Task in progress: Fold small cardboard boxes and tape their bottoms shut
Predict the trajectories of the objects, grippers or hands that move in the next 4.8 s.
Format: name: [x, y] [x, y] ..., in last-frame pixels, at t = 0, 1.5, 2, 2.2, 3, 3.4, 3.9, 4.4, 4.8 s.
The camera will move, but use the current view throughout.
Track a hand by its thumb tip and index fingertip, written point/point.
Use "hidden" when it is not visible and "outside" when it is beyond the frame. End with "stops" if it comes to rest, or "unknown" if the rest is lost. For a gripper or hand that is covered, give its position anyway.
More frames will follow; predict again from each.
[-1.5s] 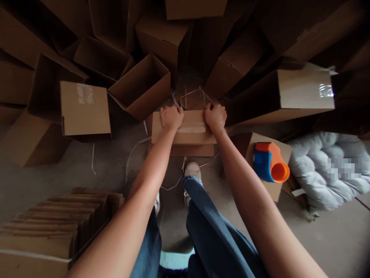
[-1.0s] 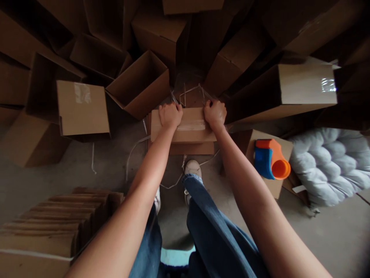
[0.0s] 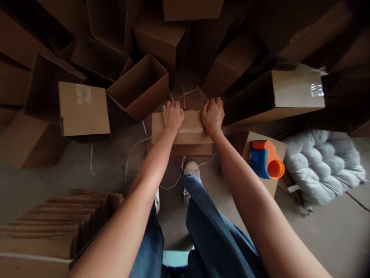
small narrow cardboard box: [183, 129] [185, 131] [172, 142] stops
left hand: [182, 108]/[181, 106] [153, 138]/[148, 128] [144, 148]/[141, 145] [148, 146]/[141, 139] [159, 143]/[143, 133] [158, 142]/[144, 132] stops
right hand: [208, 101]/[205, 104] [210, 129]/[211, 131] [190, 140]/[197, 138] [188, 140]/[195, 138] stops

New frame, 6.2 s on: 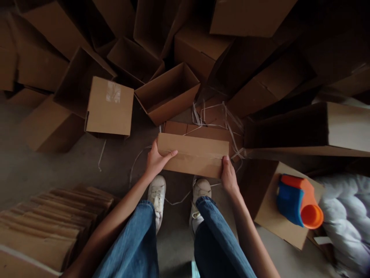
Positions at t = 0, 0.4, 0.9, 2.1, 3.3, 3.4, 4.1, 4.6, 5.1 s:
left hand: [176, 151]/[162, 138] [176, 151]/[163, 138] [176, 151]/[163, 137] [176, 151]/[162, 137] [165, 152]/[164, 141] [164, 152]/[164, 142] [166, 152]/[160, 138] stops

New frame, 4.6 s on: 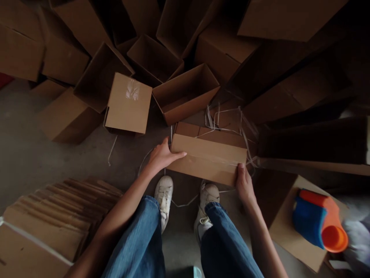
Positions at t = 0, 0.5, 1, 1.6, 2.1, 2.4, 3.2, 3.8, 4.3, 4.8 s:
left hand: [185, 154]/[173, 139] [182, 154]/[173, 137] [177, 152]/[170, 136] [171, 150]/[169, 137] [173, 149]/[171, 140] [175, 145]/[170, 141] [171, 133]/[167, 129] [187, 153]/[166, 130] unknown
right hand: [242, 164]/[230, 163] [242, 164]/[230, 163] [243, 164]/[230, 162] [243, 164]/[230, 162] [242, 163]/[230, 163] [244, 163]/[228, 163] [250, 158]/[250, 150] [225, 161]/[256, 144] [224, 160]/[252, 147] [233, 163]/[235, 151]

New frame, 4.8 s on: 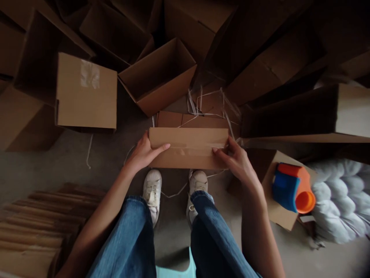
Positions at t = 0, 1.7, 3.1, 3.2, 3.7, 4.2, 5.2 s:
small narrow cardboard box: [188, 148] [189, 146] [188, 143] [188, 142] [188, 139] [188, 132] [190, 144]
left hand: [166, 145]/[157, 133] [169, 143]/[163, 133] [167, 136]/[162, 130] [166, 133]/[162, 128] [166, 130]/[163, 126] [167, 119]/[165, 121] [166, 134]/[161, 130]
right hand: [214, 148]/[217, 136] [226, 141]/[237, 120] [196, 118]/[199, 95] [198, 116]/[202, 94] [191, 115]/[188, 115] [193, 104]/[187, 105] [241, 123]/[246, 114]

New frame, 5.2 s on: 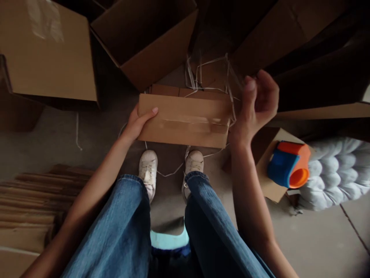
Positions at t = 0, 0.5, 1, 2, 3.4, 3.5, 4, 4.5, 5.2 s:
small narrow cardboard box: [184, 120] [183, 120] [218, 89] [186, 134] [186, 135] [186, 135] stops
left hand: [156, 109]/[152, 105] [156, 108]/[152, 104] [123, 86]/[145, 91] [154, 128]/[145, 134] [145, 130]/[145, 127] [145, 130]/[145, 126] [147, 128]/[144, 126] [145, 130]/[143, 127] [144, 128]/[142, 123]
right hand: [248, 88]/[255, 76] [215, 118]/[217, 112] [336, 132]/[279, 115] [222, 132]/[222, 123] [220, 124]/[222, 130] [221, 125]/[224, 129] [223, 131]/[224, 133] [221, 130]/[222, 134] [221, 129]/[221, 131]

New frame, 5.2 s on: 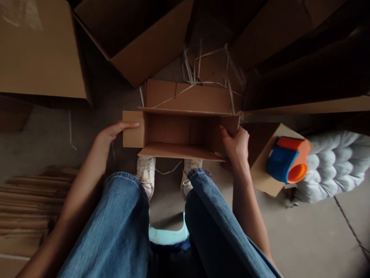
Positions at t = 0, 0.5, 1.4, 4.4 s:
left hand: [141, 126]/[138, 121] [142, 121]/[139, 120] [139, 120]/[138, 117] [141, 112]/[150, 119]

